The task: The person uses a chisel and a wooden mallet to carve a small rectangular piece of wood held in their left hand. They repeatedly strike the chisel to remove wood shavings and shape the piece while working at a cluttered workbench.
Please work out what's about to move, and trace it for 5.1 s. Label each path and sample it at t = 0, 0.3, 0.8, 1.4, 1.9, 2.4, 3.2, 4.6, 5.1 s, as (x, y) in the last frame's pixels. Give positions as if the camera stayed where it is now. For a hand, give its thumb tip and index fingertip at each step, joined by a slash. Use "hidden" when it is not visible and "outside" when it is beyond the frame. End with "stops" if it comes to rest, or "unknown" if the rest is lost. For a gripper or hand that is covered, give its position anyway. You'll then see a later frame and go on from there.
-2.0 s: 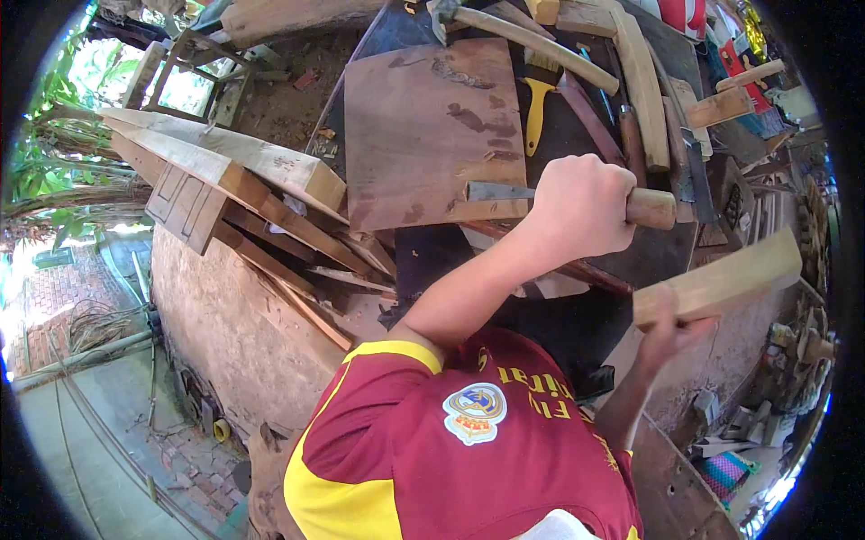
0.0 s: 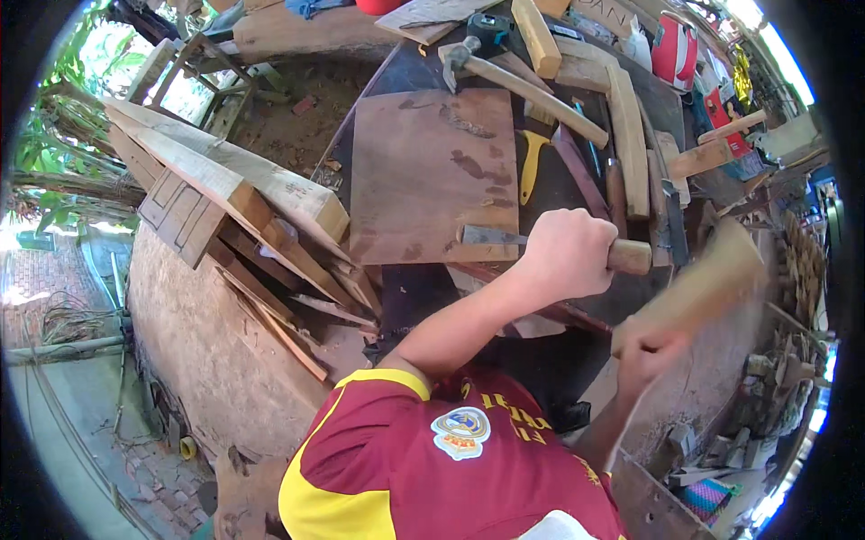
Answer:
wood-handled chisel: (556, 246) (519, 243) (561, 243) (562, 221) (553, 219) (553, 222) (551, 227) (555, 243) (556, 254)
wooden block mallet: (695, 293) (697, 309) (686, 305) (732, 305) (661, 242) (718, 254) (718, 286) (667, 275) (700, 318)
left hand: (596, 265)/(589, 255) (566, 262)/(561, 251) (604, 260)/(599, 249) (611, 232)/(601, 219) (602, 226)/(594, 213) (602, 230)/(594, 218) (595, 243)/(591, 230) (602, 255)/(592, 246) (598, 270)/(591, 260)
right hand: (640, 324)/(685, 315) (650, 331)/(690, 320) (640, 337)/(682, 324) (696, 297)/(727, 299) (635, 302)/(687, 276) (676, 285)/(713, 278) (671, 304)/(710, 299) (631, 336)/(679, 319) (630, 338)/(676, 329)

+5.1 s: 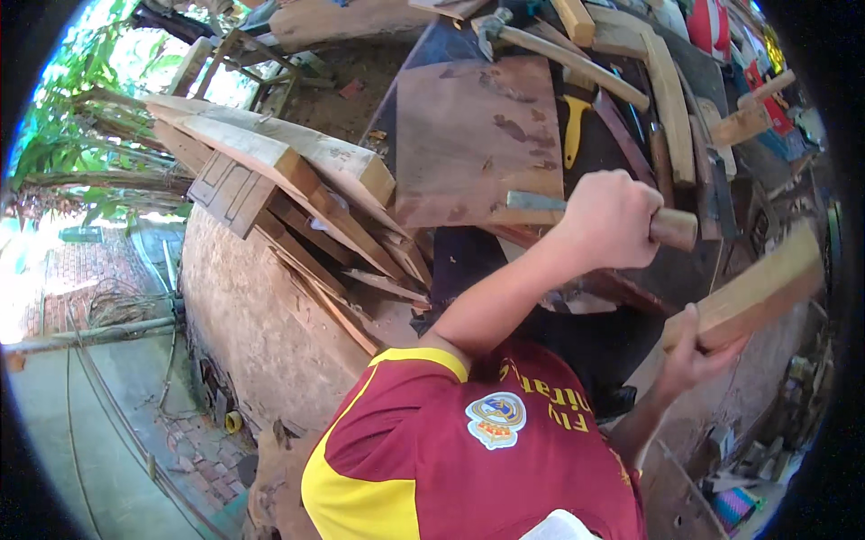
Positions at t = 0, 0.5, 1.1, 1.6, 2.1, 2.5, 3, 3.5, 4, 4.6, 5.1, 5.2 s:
wood-handled chisel: (601, 215) (583, 209) (599, 203) (599, 205) (595, 207) (597, 201) (597, 202) (593, 207) (557, 196) (551, 318) (445, 201) (448, 194)
wooden block mallet: (749, 293) (741, 289) (775, 335) (705, 242) (717, 252) (741, 259) (726, 250) (735, 251) (744, 301) (731, 311) (728, 299) (729, 289)
left hand: (645, 232)/(637, 221) (627, 233)/(622, 221) (648, 220)/(642, 211) (646, 220)/(639, 209) (642, 223)/(636, 212) (643, 216)/(634, 205) (641, 219)/(635, 207) (639, 223)/(631, 215) (607, 216)/(600, 201) (576, 362)/(587, 342) (482, 190)/(481, 168) (483, 179)/(479, 158)
right hand: (680, 311)/(725, 304) (697, 295)/(739, 306) (736, 306)/(768, 323) (680, 300)/(721, 287) (678, 303)/(715, 286) (693, 299)/(733, 286) (681, 293)/(722, 287) (690, 303)/(730, 291) (718, 299)/(745, 298) (695, 294)/(734, 297) (698, 291)/(721, 289) (696, 287)/(720, 283)

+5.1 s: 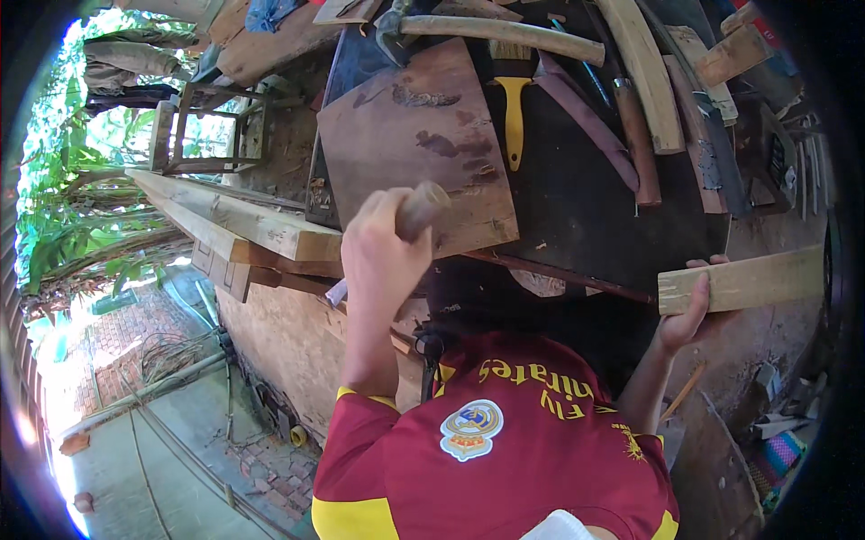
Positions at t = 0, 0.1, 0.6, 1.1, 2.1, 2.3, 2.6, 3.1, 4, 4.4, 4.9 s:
wood-handled chisel: (387, 246) (390, 235) (506, 266) (572, 277) (549, 288) (555, 273) (561, 263) (563, 250) (559, 229) (557, 227) (562, 233)
wooden block mallet: (742, 282) (742, 270) (737, 273) (738, 260) (747, 258) (751, 259) (762, 267) (817, 352) (802, 348) (814, 361) (791, 357)
left hand: (424, 220)/(416, 198) (425, 206)/(414, 184) (546, 273)/(565, 236) (614, 311)/(638, 279) (607, 319)/(603, 306) (611, 311)/(616, 289) (618, 303)/(611, 272) (618, 279)/(604, 258) (619, 251)/(605, 235) (617, 247)/(599, 233) (621, 254)/(603, 239)
right hand: (704, 276)/(734, 266) (702, 272)/(733, 259) (703, 278)/(735, 258) (704, 270)/(730, 248) (715, 265)/(738, 251) (715, 268)/(742, 254) (719, 282)/(752, 262) unknown

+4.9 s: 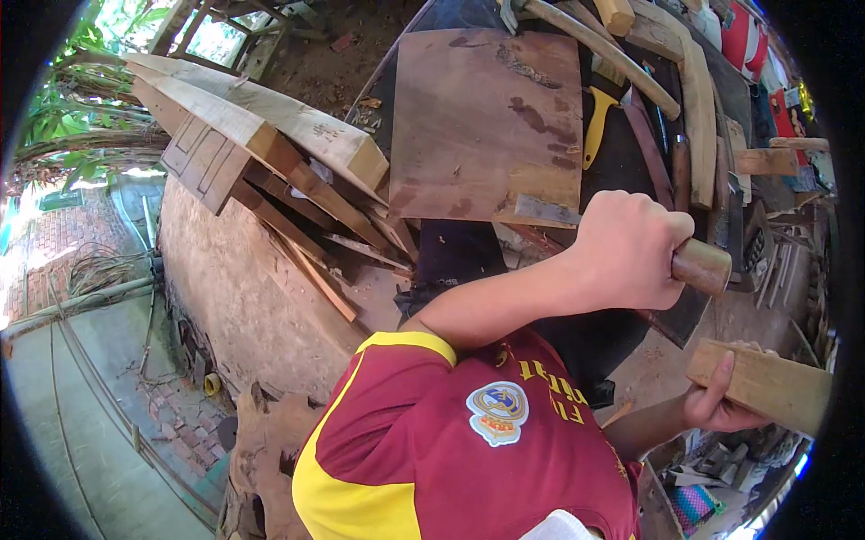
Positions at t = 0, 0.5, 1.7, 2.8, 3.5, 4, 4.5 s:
wood-handled chisel: (622, 236) (622, 231) (613, 234) (609, 227) (604, 220) stops
wooden block mallet: (761, 383) (763, 293) (714, 294) (747, 351) (701, 272) (741, 294) (739, 354)
left hand: (664, 269)/(658, 251) (664, 261)/(659, 242) (657, 258)/(652, 243) (652, 253)/(649, 237) (651, 243)/(649, 230) stops
right hand: (735, 356)/(785, 384) (723, 336)/(763, 339) (682, 326)/(720, 330) (716, 346)/(741, 345) (666, 325)/(705, 318) (687, 336)/(729, 330) (703, 341)/(738, 345)

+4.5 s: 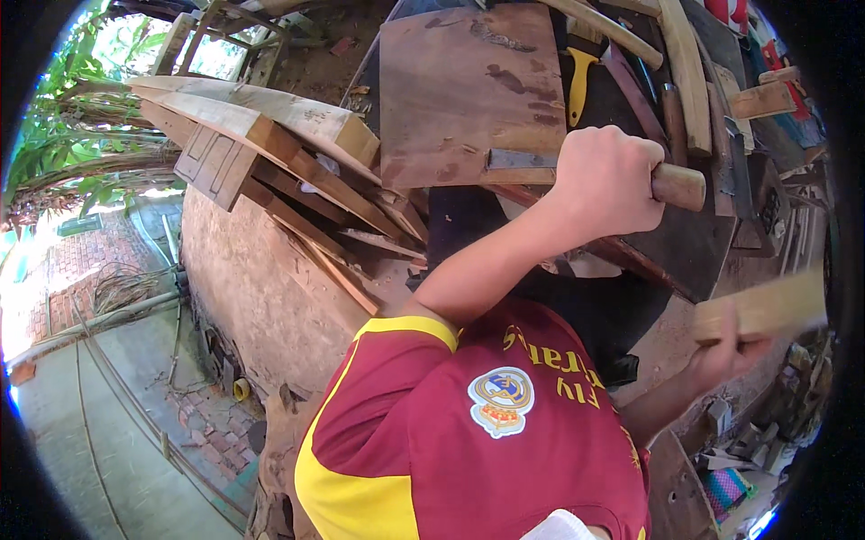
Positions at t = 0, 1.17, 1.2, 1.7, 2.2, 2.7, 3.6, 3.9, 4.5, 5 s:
wood-handled chisel: (596, 173) (586, 174) (585, 174) (586, 175) (588, 177) (584, 179) (561, 166) (598, 200) stops
wooden block mallet: (761, 306) (749, 299) (750, 298) (724, 247) (745, 308) (714, 263) (746, 298) (727, 292) (756, 324) (736, 284)
left hand: (645, 191)/(638, 178) (636, 194)/(630, 180) (637, 195)/(631, 181) (636, 196)/(631, 181) (637, 197)/(632, 182) (634, 193)/(630, 181) (617, 186)/(611, 171) (650, 226)/(645, 215) (651, 216)/(641, 204) (649, 221)/(642, 204)
right hand: (721, 296)/(759, 298) (715, 309)/(745, 307) (716, 310)/(747, 309) (674, 298)/(716, 288) (697, 306)/(731, 307) (661, 304)/(707, 297) (709, 307)/(739, 301) (685, 313)/(722, 302) (727, 329)/(770, 322) (686, 311)/(726, 304)

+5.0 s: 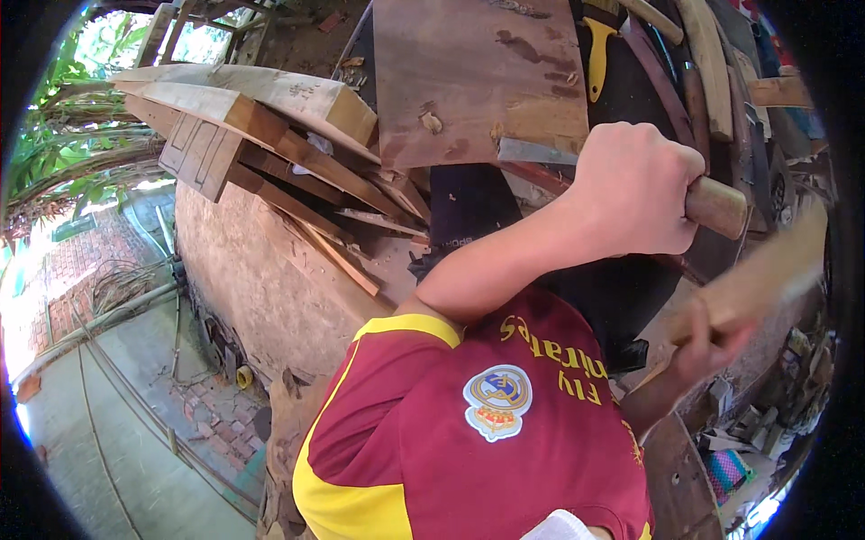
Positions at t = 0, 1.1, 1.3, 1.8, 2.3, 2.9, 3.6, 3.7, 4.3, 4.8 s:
wood-handled chisel: (622, 178) (624, 176) (606, 163) (622, 170) (624, 165) (619, 173) (614, 165) (615, 167) (605, 175) (570, 152)
wooden block mallet: (754, 279) (780, 356) (734, 217) (777, 352) (801, 363) (778, 252) (771, 301) (768, 318) (736, 234) (765, 264)
left hand: (678, 210)/(672, 192) (677, 204)/(671, 186) (663, 192)/(657, 175) (678, 189)/(672, 175) (682, 190)/(674, 171) (678, 198)/(670, 182) (670, 188)/(663, 170) (672, 188)/(665, 170) (663, 198)/(658, 179) (631, 175)/(624, 157)
right hand: (703, 303)/(743, 299) (759, 334)/(786, 345) (703, 296)/(751, 283) (769, 338)/(797, 332) unknown

